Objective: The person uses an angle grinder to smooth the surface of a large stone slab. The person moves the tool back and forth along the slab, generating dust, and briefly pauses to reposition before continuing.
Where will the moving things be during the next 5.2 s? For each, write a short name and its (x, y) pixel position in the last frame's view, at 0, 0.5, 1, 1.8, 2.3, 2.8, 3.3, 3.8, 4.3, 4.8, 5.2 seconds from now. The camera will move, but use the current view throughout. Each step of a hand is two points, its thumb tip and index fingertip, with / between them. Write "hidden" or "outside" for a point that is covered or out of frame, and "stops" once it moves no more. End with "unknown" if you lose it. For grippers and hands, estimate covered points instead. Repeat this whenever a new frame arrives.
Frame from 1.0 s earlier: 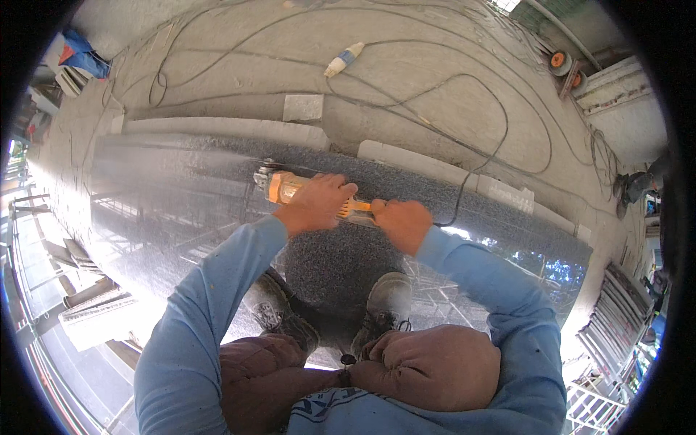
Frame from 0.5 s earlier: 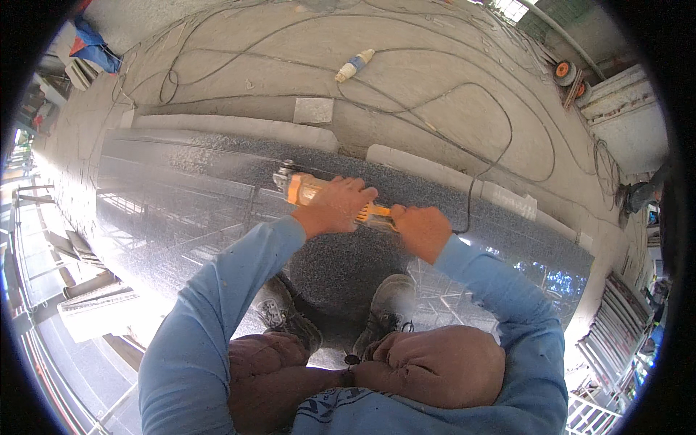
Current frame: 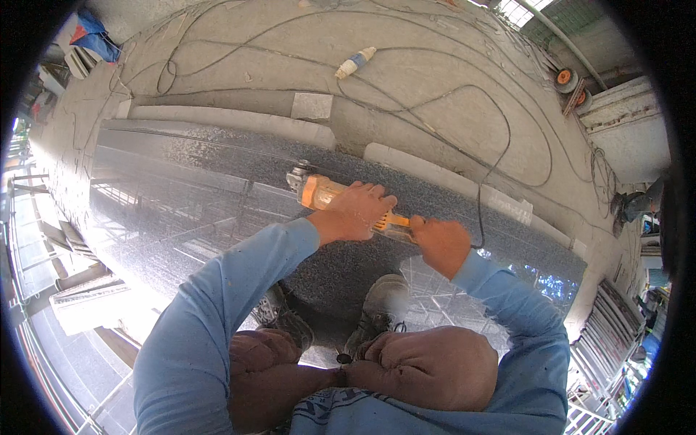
orange angle grinder: (341, 200) (326, 195) (312, 190) (346, 202) (322, 194) (336, 199) (348, 204) (319, 193) (345, 203) (347, 202) (334, 198)
left hand: (370, 228)/(391, 203) (353, 222)/(371, 196) (338, 216)/(355, 190) (373, 230)/(393, 204) (347, 218)/(364, 193) (361, 226)/(382, 200) (374, 232)/(396, 204) (345, 218)/(363, 192) (374, 227)/(394, 203) (374, 228)/(393, 204) (361, 224)/(382, 198)
right hand: (422, 237)/(423, 229) (402, 226)/(404, 220) (384, 218)/(386, 212) (425, 238)/(426, 230) (393, 223)/(395, 216) (411, 233)/(413, 226) (429, 240)/(427, 230) (395, 222)/(395, 215) (424, 235)/(425, 227) (427, 236)/(427, 228) (414, 229)/(413, 221)

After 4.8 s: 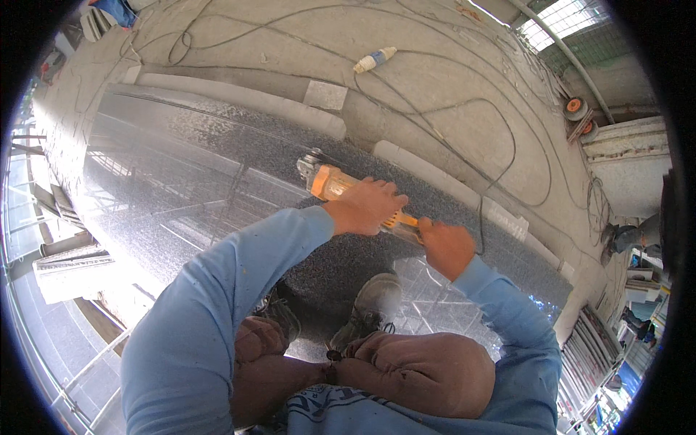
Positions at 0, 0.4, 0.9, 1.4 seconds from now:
orange angle grinder: (352, 196) (340, 190) (333, 184) (364, 201)
left hand: (376, 225)/(399, 203) (364, 219)/(388, 196) (353, 214)/(379, 190) (386, 231)/(411, 209)
right hand: (429, 239)/(430, 231) (417, 231)/(416, 222) (406, 226)/(407, 216) (439, 244)/(441, 236)

